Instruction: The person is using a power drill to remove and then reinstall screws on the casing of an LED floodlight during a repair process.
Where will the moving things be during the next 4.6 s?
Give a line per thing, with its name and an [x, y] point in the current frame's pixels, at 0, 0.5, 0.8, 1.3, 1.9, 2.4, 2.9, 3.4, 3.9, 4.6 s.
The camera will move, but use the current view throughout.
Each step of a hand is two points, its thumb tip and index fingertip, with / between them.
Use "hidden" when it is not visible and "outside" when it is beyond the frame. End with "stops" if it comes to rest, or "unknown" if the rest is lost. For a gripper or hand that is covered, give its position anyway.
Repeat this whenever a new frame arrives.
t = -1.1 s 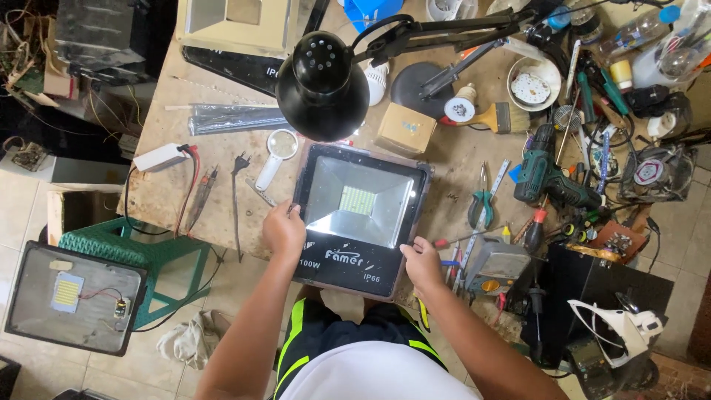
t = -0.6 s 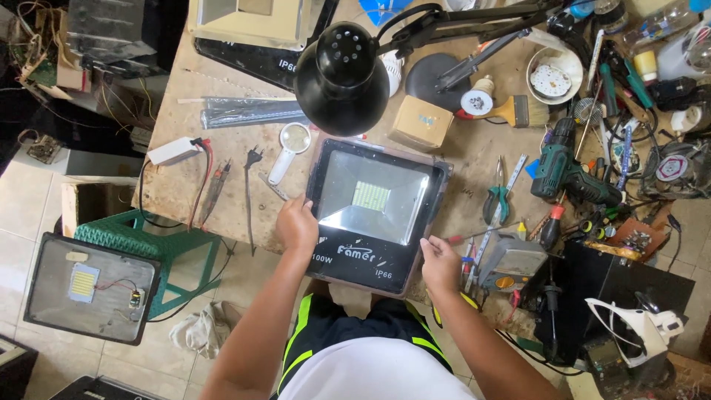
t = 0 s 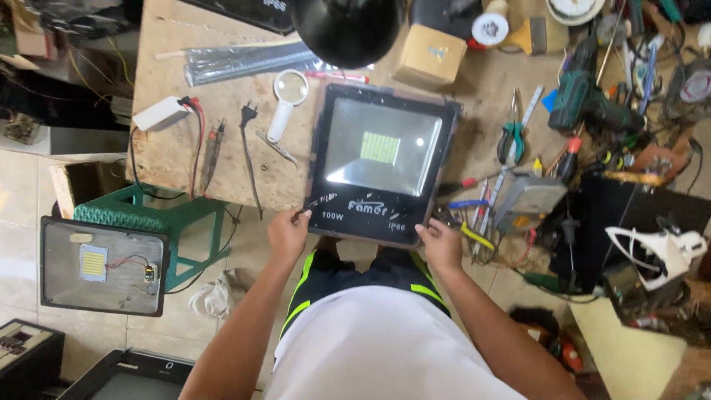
thin brown rectangular frame: [380, 164] [381, 162] [376, 171] [356, 170] [181, 50] outside outside outside stops
black-bordered Famer glass floodlight cover: [380, 164] [380, 164] [380, 164] [380, 164] [380, 164] [380, 164] [380, 164] [375, 166] [374, 164] [235, 131]
left hand: [309, 210]/[300, 206] [306, 213]/[300, 209] [311, 222]/[302, 216] [286, 221]/[278, 215] [123, 142]/[130, 132] [146, 45]/[155, 40] [166, 44]/[158, 42] [313, 163]/[310, 166] [310, 160]/[303, 158] [154, 134]/[155, 158]
right hand: [413, 225]/[428, 219] [421, 229]/[433, 223] [418, 238]/[430, 231] [405, 237]/[416, 227] [332, 222]/[334, 214] [334, 227]/[339, 222] [384, 220]/[393, 215] [420, 188]/[436, 184] [423, 188]/[432, 185] [314, 153]/[321, 140]

